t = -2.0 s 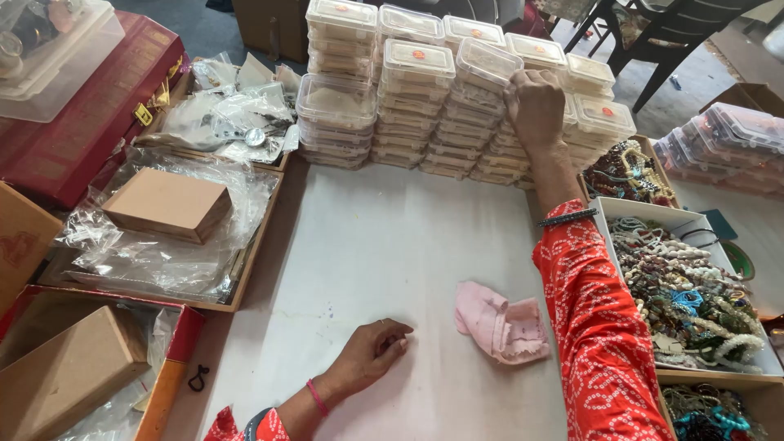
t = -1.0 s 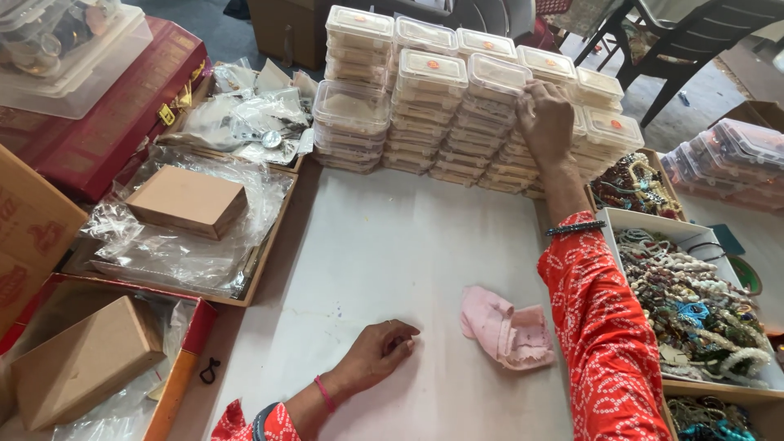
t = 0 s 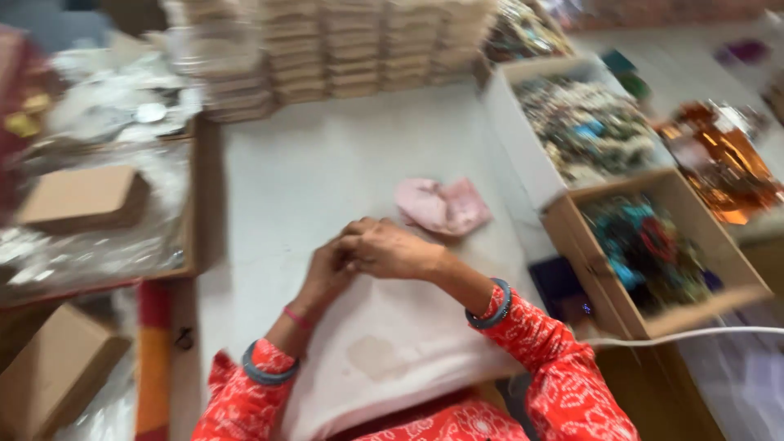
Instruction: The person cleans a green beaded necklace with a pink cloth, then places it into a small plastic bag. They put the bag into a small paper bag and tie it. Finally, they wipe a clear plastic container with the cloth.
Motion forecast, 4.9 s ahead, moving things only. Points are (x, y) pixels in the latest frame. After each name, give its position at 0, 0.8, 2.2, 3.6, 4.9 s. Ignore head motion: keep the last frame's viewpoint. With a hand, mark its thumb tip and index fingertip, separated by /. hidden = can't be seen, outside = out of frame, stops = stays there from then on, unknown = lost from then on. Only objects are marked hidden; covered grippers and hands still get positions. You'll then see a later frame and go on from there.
green beaded necklace: hidden hidden (665, 246) (433, 251) (371, 251)
left hand: (356, 261)/(361, 243) (364, 254)/(368, 245) (359, 252)/(363, 244) (356, 249)/(359, 241) (357, 214)/(351, 211)
right hand: (351, 266)/(336, 245) (704, 250)/(712, 235) (685, 254)/(678, 242) (466, 228)/(464, 221) (412, 201)/(411, 176)

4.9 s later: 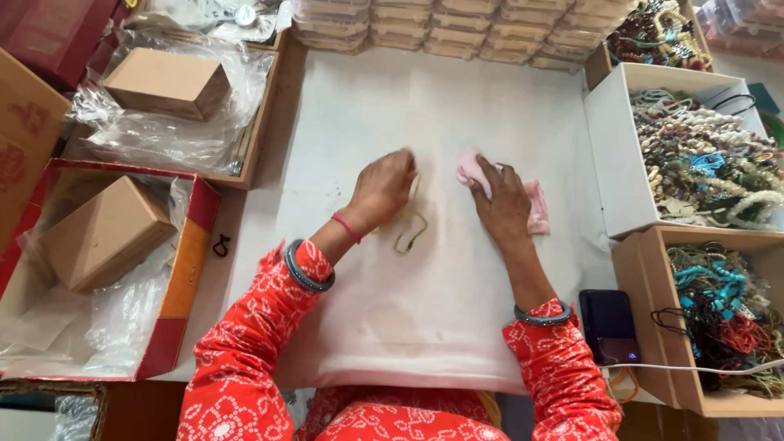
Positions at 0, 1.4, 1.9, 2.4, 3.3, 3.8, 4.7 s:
green beaded necklace: (412, 220) (424, 200) (432, 195) (439, 187) (463, 171) (446, 193) (443, 191)
pink cloth: (502, 190) (475, 184) (467, 185) (493, 191) (510, 185) stops
left hand: (409, 178)/(404, 173) (396, 247)/(398, 237) (396, 244)/(399, 236) (397, 244)/(401, 235) (458, 191)/(452, 183) (480, 153)/(477, 149) (392, 225)/(396, 202)
right hand: (470, 182)/(478, 156) (482, 171)/(474, 154) (471, 183)/(465, 163) (505, 184)/(496, 164) (523, 172)/(522, 153) (520, 172)/(522, 155) (515, 163)/(528, 148)

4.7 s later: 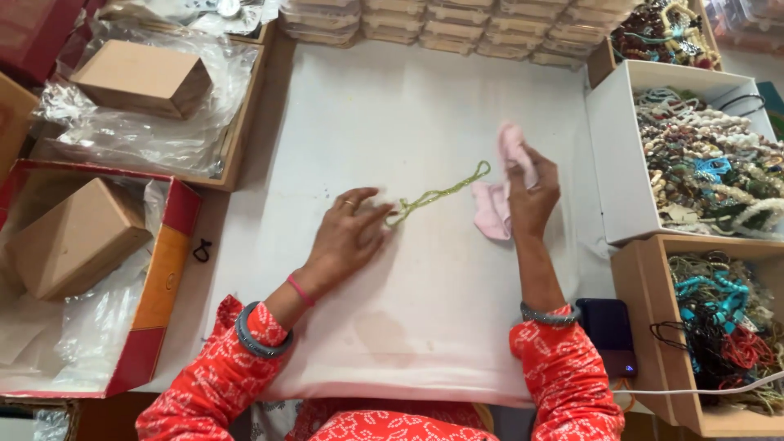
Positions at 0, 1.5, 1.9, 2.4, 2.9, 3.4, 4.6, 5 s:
green beaded necklace: (437, 195) (399, 215) (412, 210) (447, 197) (485, 182) (449, 191) (420, 217) (435, 211)
pink cloth: (502, 186) (418, 204) (440, 188) (516, 169) (515, 167) (510, 164) (451, 194) (485, 185)
left hand: (382, 229)/(387, 205) (374, 232)/(376, 227) (376, 231)/(374, 229) (399, 227)/(392, 221) (468, 183)/(470, 180) (398, 243)/(400, 218) (383, 258)/(388, 229) (383, 258)/(387, 232)
right hand: (514, 165)/(527, 149) (438, 214)/(413, 203) (464, 202)/(441, 185) (529, 185)/(520, 164) (526, 183)/(520, 162) (526, 180)/(517, 155) (461, 204)/(448, 187) (497, 201)/(479, 183)

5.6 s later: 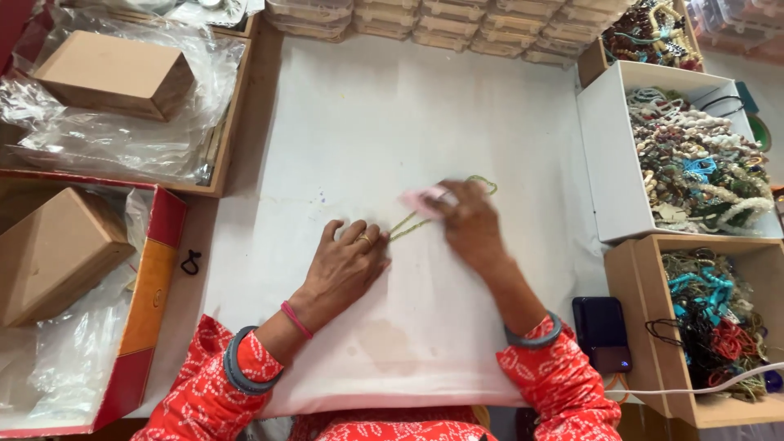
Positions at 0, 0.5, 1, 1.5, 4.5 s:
green beaded necklace: (412, 223) (469, 199) (451, 200) (447, 191) (434, 214)
pink cloth: (425, 202) (414, 241) (407, 238) (429, 208) (557, 220)
left hand: (385, 261)/(383, 231) (380, 255)/(375, 237) (373, 246)/(368, 237) (377, 252)/(373, 233) (379, 258)/(375, 242)
right hand: (453, 213)/(426, 197) (437, 251)/(403, 251) (438, 236)/(410, 219) (452, 223)/(426, 203) (560, 406)/(568, 400)

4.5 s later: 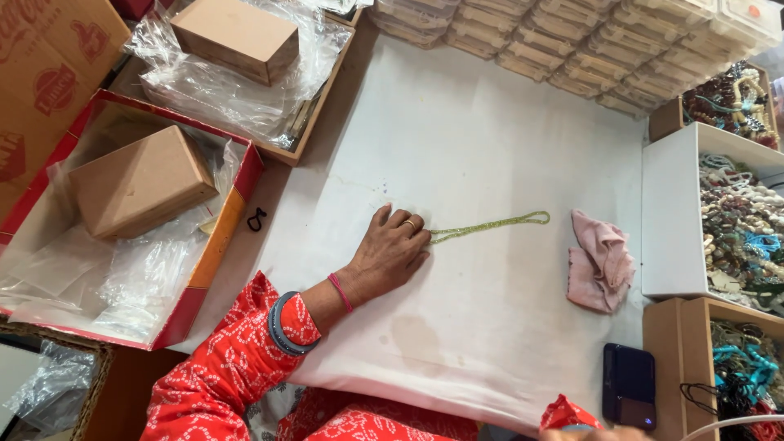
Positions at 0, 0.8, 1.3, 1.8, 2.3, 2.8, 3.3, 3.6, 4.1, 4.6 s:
green beaded necklace: (488, 225) (516, 219) (532, 225) (487, 221) (489, 235) (488, 236) (489, 237) (497, 242) (473, 222) (485, 239)
left hand: (424, 256)/(423, 240) (428, 220)/(435, 209) (474, 230)/(477, 241) (449, 193)/(461, 202) (476, 228)/(491, 230) (483, 247)/(486, 243) (478, 232)/(486, 233) (484, 248)/(489, 250) (450, 192)/(473, 189) (481, 252)/(487, 240)
right hand: (588, 437)/(600, 432) (450, 230)/(451, 228) (491, 236)/(493, 235) (521, 233)/(524, 225) (503, 244)/(506, 234) (499, 244)/(504, 236) (500, 244)/(503, 237) (510, 236)/(512, 231) (501, 237)/(505, 228) (499, 243)/(503, 231)

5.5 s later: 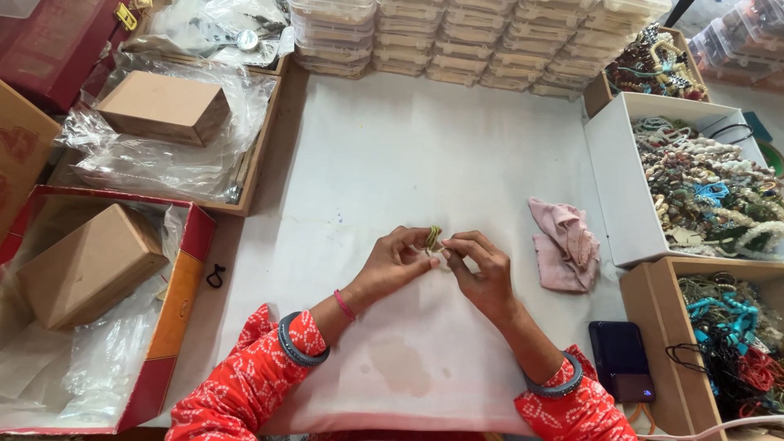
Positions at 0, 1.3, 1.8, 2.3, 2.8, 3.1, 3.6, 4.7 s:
green beaded necklace: (434, 240) (416, 231) (424, 236) (429, 244) (424, 244) (426, 248) (427, 254) (459, 249)
left hand: (434, 257)/(436, 231) (409, 226)/(419, 225) (421, 245)/(429, 229) (437, 268)/(432, 239) (428, 254)/(430, 240) (432, 258)/(425, 247) (427, 259)/(425, 255) (431, 260)/(432, 251)
right hand: (447, 252)/(443, 239) (434, 258)/(434, 252) (445, 255)/(440, 245) (440, 256)/(443, 237) (434, 257)/(436, 234) (436, 257)/(434, 231) (432, 262)/(429, 245) (470, 238)/(472, 224)

